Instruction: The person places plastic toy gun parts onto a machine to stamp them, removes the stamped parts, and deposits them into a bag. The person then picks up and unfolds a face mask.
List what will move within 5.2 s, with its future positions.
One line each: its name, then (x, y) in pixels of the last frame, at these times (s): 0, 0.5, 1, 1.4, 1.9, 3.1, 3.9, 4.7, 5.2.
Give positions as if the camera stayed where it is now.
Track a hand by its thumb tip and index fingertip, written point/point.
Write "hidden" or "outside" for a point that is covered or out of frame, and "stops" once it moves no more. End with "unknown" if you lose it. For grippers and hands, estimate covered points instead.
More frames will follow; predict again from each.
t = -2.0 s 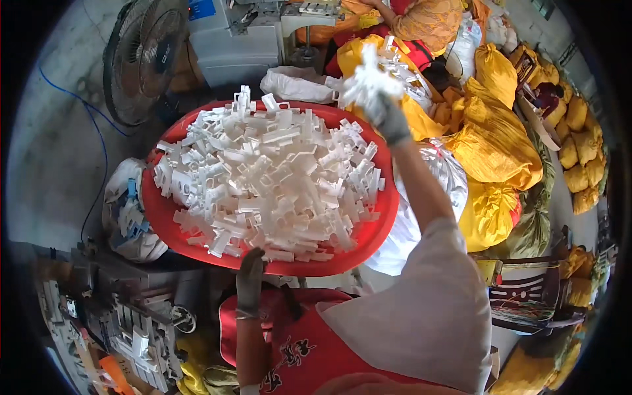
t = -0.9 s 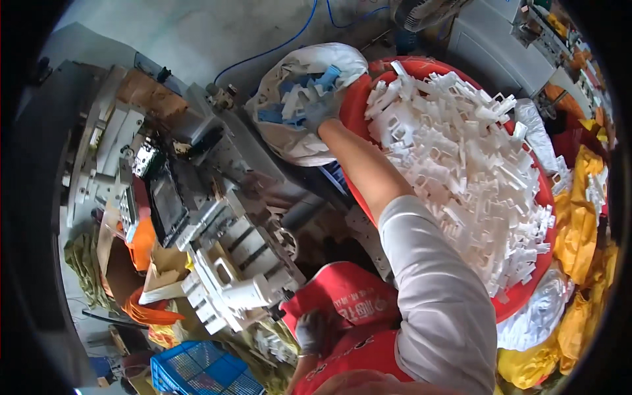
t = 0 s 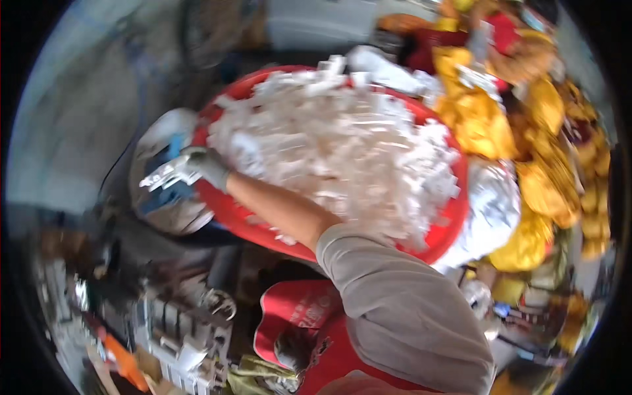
small bunch of white toy gun parts: (170, 175) (470, 83) (482, 85) (482, 85) hidden hidden hidden hidden hidden
white toy gun part: hidden hidden hidden hidden hidden (334, 179) (329, 295) (292, 247) (291, 261)
left hand: (292, 334)/(285, 332) (304, 332)/(288, 330) (289, 334)/(285, 331) (307, 337)/(294, 334) (282, 351)/(279, 347) (293, 342)/(289, 337) (318, 332)/(309, 314) (218, 385)/(202, 382) (199, 391)/(185, 384)
right hand: (189, 160)/(184, 154) (483, 96)/(482, 87) (438, 142)/(439, 133) (430, 103)/(430, 97) (428, 90)/(429, 87) (350, 181)/(351, 154) (342, 299)/(325, 296) (311, 304)/(287, 287) (315, 308)/(297, 293)

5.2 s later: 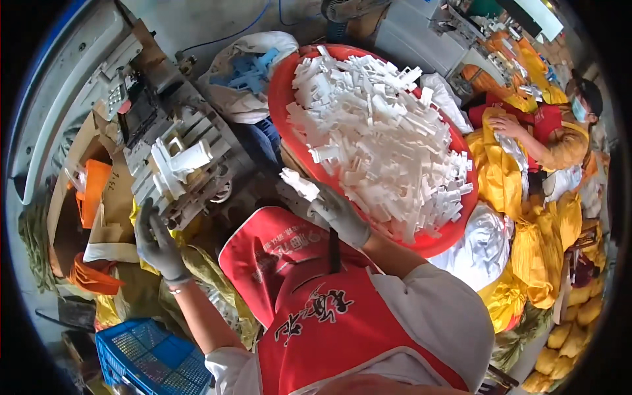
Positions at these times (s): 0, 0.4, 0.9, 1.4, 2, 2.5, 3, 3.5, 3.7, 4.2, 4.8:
white toy gun part: (178, 163) (178, 163) (178, 163) (178, 163) (178, 163) (181, 162) (161, 272) (211, 304) hidden hidden hidden
white toy gun part: (300, 185) (301, 183) (308, 179) (307, 184) (302, 162) (282, 122) (176, 167) (182, 163) stops
white toy gun part: hidden hidden hidden hidden hidden hidden hidden hidden hidden (327, 135) (372, 142)
left hand: (152, 217)/(146, 202) (365, 361)/(366, 333) (359, 373)/(350, 350) (334, 393)/(320, 370) (161, 219)/(154, 208) (169, 187)/(158, 175) (166, 289)/(160, 286) (195, 316)/(187, 314) (197, 301)/(192, 297) (207, 289)/(204, 283) (187, 272)/(183, 265)
right hand: (309, 207)/(303, 185) (315, 209)/(311, 203) (328, 206)/(322, 196) (330, 201)/(322, 190) (314, 178)/(305, 160) (294, 138)/(284, 121) (200, 167)/(179, 157) (314, 185)/(310, 172) (346, 155)/(347, 130) (336, 144)/(324, 135) (392, 144)/(384, 132)

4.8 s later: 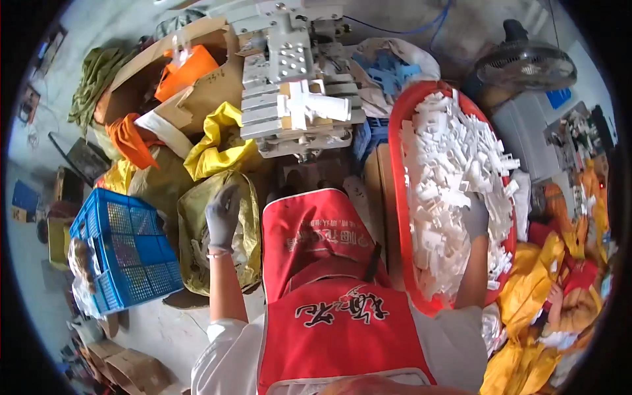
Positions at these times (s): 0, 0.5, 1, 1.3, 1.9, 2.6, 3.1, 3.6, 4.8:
white toy gun part: (311, 105) (311, 105) (255, 119) (202, 208) (230, 230) hidden hidden hidden hidden
white toy gun part: (453, 195) (416, 164) (349, 97) (313, 102) stops
white toy gun part: hidden hidden hidden hidden hidden (465, 212) (436, 186) (433, 175) (311, 98)
left hand: (235, 195)/(235, 186) (269, 118)/(268, 97) (231, 144)/(223, 126) (196, 229)/(190, 222) (216, 225)/(215, 218) (225, 220)/(226, 213) (230, 168)/(229, 156) (279, 117)/(276, 93) (206, 229)/(203, 222)
right hand: (467, 207)/(466, 193) (431, 191)/(435, 175) (380, 122)/(377, 104) (338, 113)/(328, 97) (447, 200)/(461, 194) (468, 213)/(470, 214) (450, 198)/(440, 187) (440, 189)/(433, 174) (382, 180)/(388, 159)

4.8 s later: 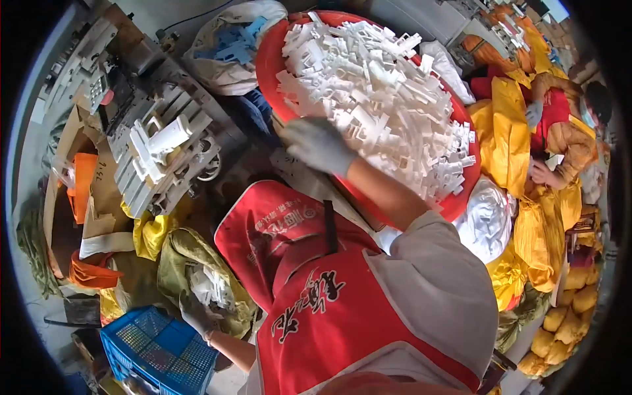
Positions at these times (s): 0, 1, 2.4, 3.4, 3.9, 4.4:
white toy gun part: (157, 143) (157, 143) (144, 206) (202, 288) hidden hidden
white toy gun part: hidden (376, 142) (174, 124) (160, 139) stops
left hand: (190, 294)/(184, 290) (190, 273)/(186, 267) (146, 236)/(133, 230) (204, 305)/(198, 307) (193, 234)/(188, 227) (315, 136)/(318, 128)
right hand: (284, 152)/(276, 129) (391, 133)/(385, 121) (220, 111)/(209, 97) (307, 124)/(295, 115) (346, 235)/(344, 228) (453, 278)/(459, 270)

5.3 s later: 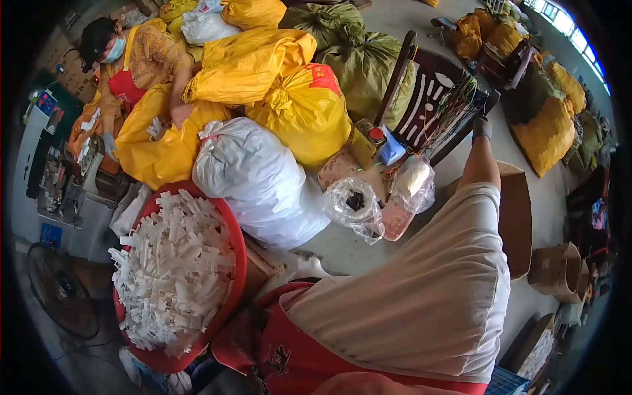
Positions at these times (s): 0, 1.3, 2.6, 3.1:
blue face mask: hidden (168, 344) (221, 354) (195, 377)
left hand: (189, 333)/(188, 330) (205, 349)/(183, 371) (228, 360)/(228, 358) outside
right hand: (478, 112)/(477, 113) (141, 312)/(134, 309) (194, 355)/(179, 358) (167, 347)/(168, 344)

